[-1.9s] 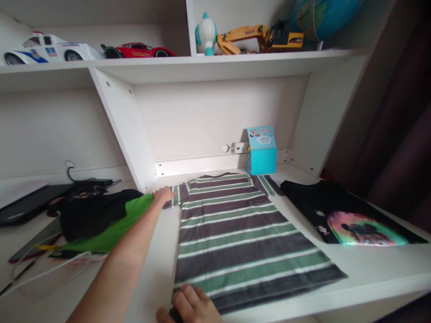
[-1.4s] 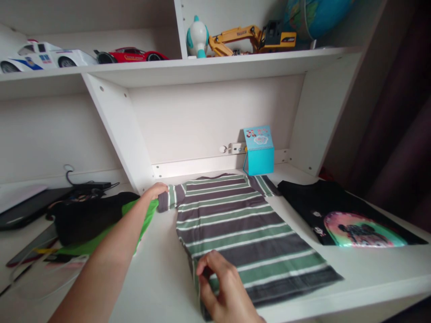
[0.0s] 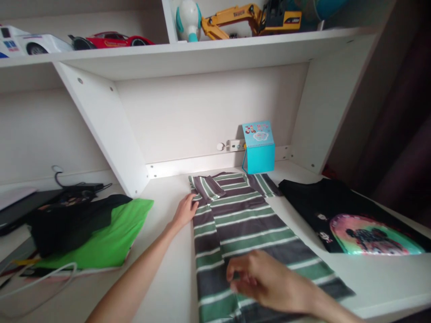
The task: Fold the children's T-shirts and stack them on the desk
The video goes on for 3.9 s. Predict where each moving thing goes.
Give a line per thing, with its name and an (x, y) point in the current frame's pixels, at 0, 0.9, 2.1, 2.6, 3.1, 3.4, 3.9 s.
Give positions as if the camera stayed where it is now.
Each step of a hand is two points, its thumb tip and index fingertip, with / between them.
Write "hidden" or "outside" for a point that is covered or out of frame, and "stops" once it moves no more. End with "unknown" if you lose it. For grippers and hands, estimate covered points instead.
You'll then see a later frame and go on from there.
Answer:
green and dark gray striped T-shirt: (249, 235) (246, 233) (243, 239) (249, 240) (248, 237) (248, 236) (236, 239)
left hand: (197, 200)/(198, 193) (197, 204)/(198, 194) (200, 205)/(201, 195) (200, 206)/(206, 199) stops
right hand: (231, 275)/(226, 280) (217, 178)/(220, 178) (220, 199)/(220, 199) (246, 190)/(247, 187) unknown

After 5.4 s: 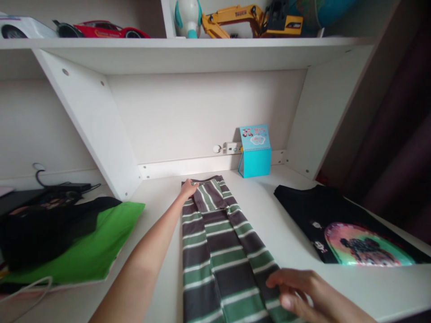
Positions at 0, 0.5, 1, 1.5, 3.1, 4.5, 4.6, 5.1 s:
green and dark gray striped T-shirt: (222, 242) (221, 239) (221, 239) (221, 245) hidden (218, 231) stops
left hand: (197, 183)/(194, 182) (198, 191)/(197, 184) (201, 192)/(202, 183) (210, 199)/(209, 190) unknown
right hand: (281, 299)/(266, 285) (216, 189)/(212, 183) (213, 188)/(218, 181) (264, 283)/(250, 242) unknown

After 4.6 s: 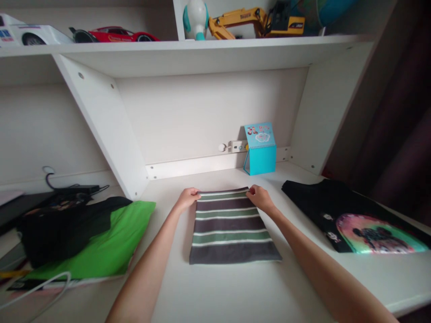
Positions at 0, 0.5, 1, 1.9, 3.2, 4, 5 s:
green and dark gray striped T-shirt: (230, 226) (229, 227) (229, 227) (230, 221) (233, 231) (231, 240) (228, 246)
left hand: (202, 196)/(202, 193) (203, 197)/(203, 194) (202, 198)/(199, 198) (206, 193)/(205, 192) (195, 196)/(198, 188) (206, 227)/(208, 213) (213, 251)/(201, 226)
right hand: (249, 193)/(249, 194) (248, 195)/(250, 192) (247, 194)/(248, 192) (249, 193)/(249, 191) (249, 260)/(231, 250) (270, 239)/(264, 226) (245, 241)/(242, 218)

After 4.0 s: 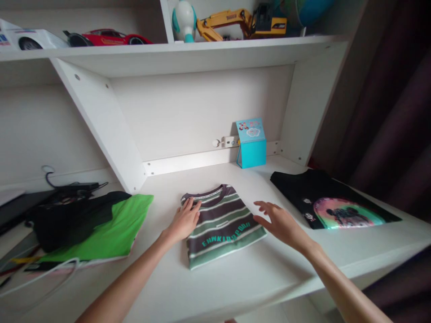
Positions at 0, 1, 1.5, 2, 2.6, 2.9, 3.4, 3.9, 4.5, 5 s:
green and dark gray striped T-shirt: (221, 224) (217, 227) (224, 226) (312, 184) (330, 198) stops
bright green T-shirt with Cheers print: (114, 231) (114, 231) (114, 231) (114, 231) (114, 231) (114, 231) (121, 234) (120, 235) (89, 123) (203, 227)
left hand: (200, 215)/(202, 204) (206, 234)/(195, 215) (198, 220)/(200, 209) (271, 182)/(272, 169) (307, 207)/(299, 194) (300, 229)/(297, 212) (144, 202)/(145, 202) (140, 204)/(139, 205) (173, 115)/(178, 104) (212, 258)/(221, 258)
right hand: (254, 221)/(250, 211) (233, 224)/(232, 206) (244, 209)/(241, 204) (328, 169)/(321, 159) (352, 185)/(344, 179) unknown

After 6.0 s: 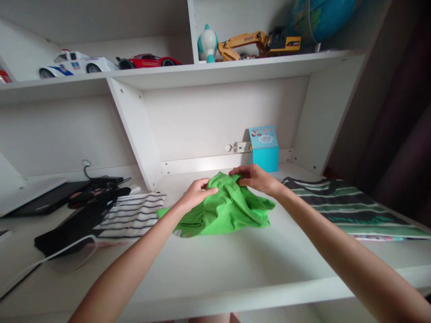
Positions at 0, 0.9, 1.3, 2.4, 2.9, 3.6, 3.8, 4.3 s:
bright green T-shirt with Cheers print: (221, 208) (211, 202) (191, 215) (199, 162) (233, 207) (231, 221) (231, 221) (231, 225)
left hand: (219, 189)/(218, 188) (190, 151)/(188, 151) (187, 157)/(183, 156) (136, 124)/(130, 123) unknown
right hand: (237, 183)/(229, 176) (249, 178)/(250, 179) (245, 204)/(244, 204) unknown

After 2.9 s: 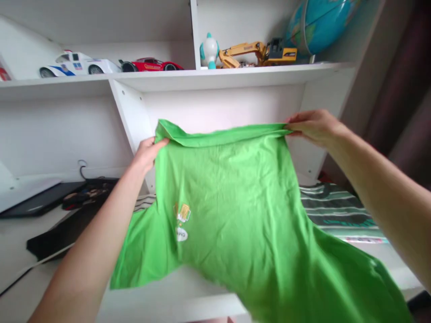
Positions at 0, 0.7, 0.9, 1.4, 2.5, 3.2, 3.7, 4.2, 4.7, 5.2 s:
bright green T-shirt with Cheers print: (232, 211) (230, 225) (230, 225) (230, 229) (231, 229) (228, 230) (234, 232) (231, 232) (231, 234) (242, 227)
right hand: (287, 118)/(283, 123) (294, 217)/(287, 216) (255, 210)/(247, 211) (243, 210)/(243, 199) (239, 191)/(244, 185) (212, 188)/(212, 182) (217, 201)/(218, 191) (267, 237)/(266, 227) (164, 307)/(173, 290) (237, 248)/(234, 247)

